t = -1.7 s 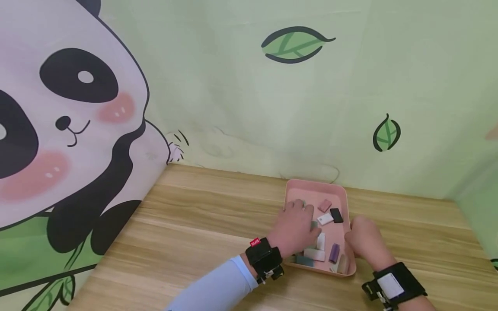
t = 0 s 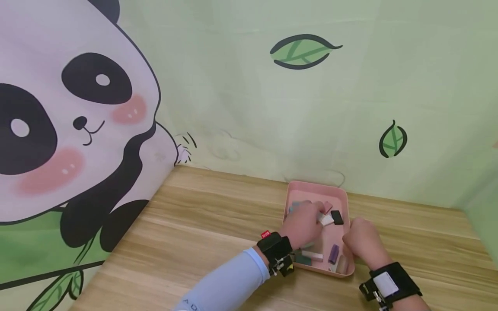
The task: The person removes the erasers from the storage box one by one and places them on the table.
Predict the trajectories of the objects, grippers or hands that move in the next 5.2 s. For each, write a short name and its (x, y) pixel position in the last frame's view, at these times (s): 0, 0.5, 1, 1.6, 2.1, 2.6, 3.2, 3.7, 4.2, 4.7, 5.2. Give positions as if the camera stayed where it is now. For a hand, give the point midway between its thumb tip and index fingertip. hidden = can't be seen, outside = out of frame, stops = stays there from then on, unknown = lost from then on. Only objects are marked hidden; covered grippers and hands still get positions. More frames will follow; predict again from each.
small white eraser: hidden (269, 185) hidden hidden (263, 204) stops
grey eraser: (314, 229) (314, 229) (314, 229) (314, 229) (314, 229) hidden hidden hidden hidden (302, 196) (252, 184)
left hand: (313, 212) (266, 184) (261, 197) (262, 200) (297, 197) (308, 224) (312, 229) (316, 238) (317, 237) (297, 197) (250, 183)

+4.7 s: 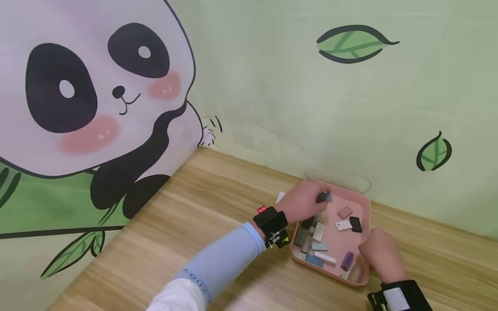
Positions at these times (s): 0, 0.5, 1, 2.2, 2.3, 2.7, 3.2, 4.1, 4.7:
grey eraser: (324, 197) (273, 178) hidden hidden (268, 196) stops
thick white eraser: (325, 258) (325, 258) (325, 258) (325, 258) (325, 258) (325, 258) hidden hidden (289, 177)
left hand: (319, 198) (271, 176) (264, 188) (292, 183) (303, 187) (337, 228) (332, 248) (327, 239) (287, 175)

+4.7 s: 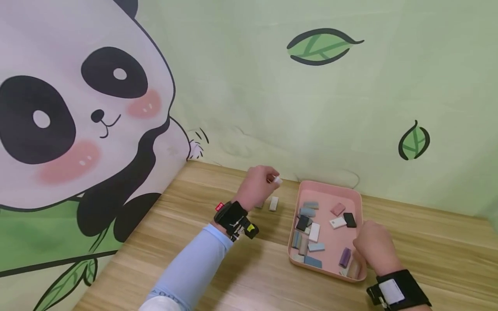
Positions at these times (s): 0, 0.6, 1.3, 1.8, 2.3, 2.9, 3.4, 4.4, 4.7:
thick white eraser: (278, 181) (252, 188) (250, 196) stops
left hand: (275, 179) (250, 186) (248, 190) (245, 192) (249, 183) (304, 204) (319, 242) stops

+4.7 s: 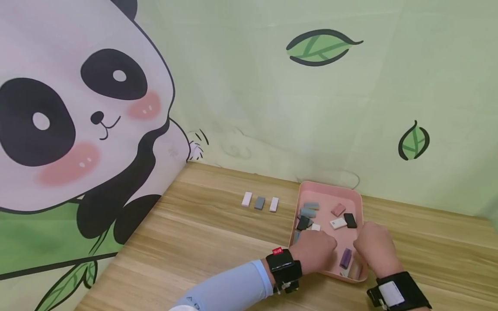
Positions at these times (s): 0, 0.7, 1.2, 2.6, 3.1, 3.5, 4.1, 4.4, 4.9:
light blue eraser: hidden (311, 214) (266, 182) hidden hidden (235, 196) stops
left hand: (318, 243) (303, 210) (263, 181) (234, 193) (248, 179) (278, 181) (318, 221) (331, 237) (338, 248)

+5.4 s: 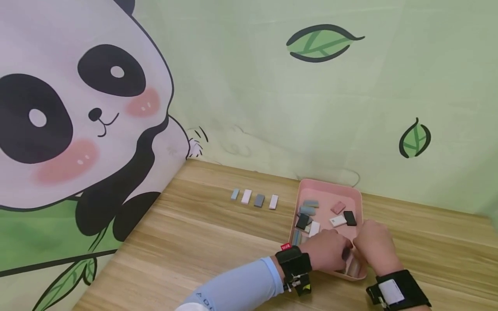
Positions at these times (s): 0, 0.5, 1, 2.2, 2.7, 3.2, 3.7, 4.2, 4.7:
purple eraser: (346, 253) (344, 252) hidden (237, 180) (228, 185) (227, 188) stops
left hand: (333, 251) (330, 249) (327, 248) (238, 178) (228, 184) (229, 181) (270, 187) (311, 238) (312, 249)

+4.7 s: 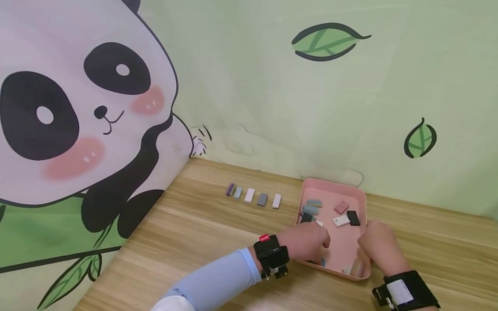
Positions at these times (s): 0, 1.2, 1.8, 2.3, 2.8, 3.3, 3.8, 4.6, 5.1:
dark blue eraser: (319, 262) (322, 260) (321, 242) (287, 197) (273, 205) hidden hidden (269, 220) (269, 220)
left hand: (315, 248) (310, 250) (315, 240) (286, 196) (270, 208) (269, 212) (269, 210) (310, 203) (320, 221)

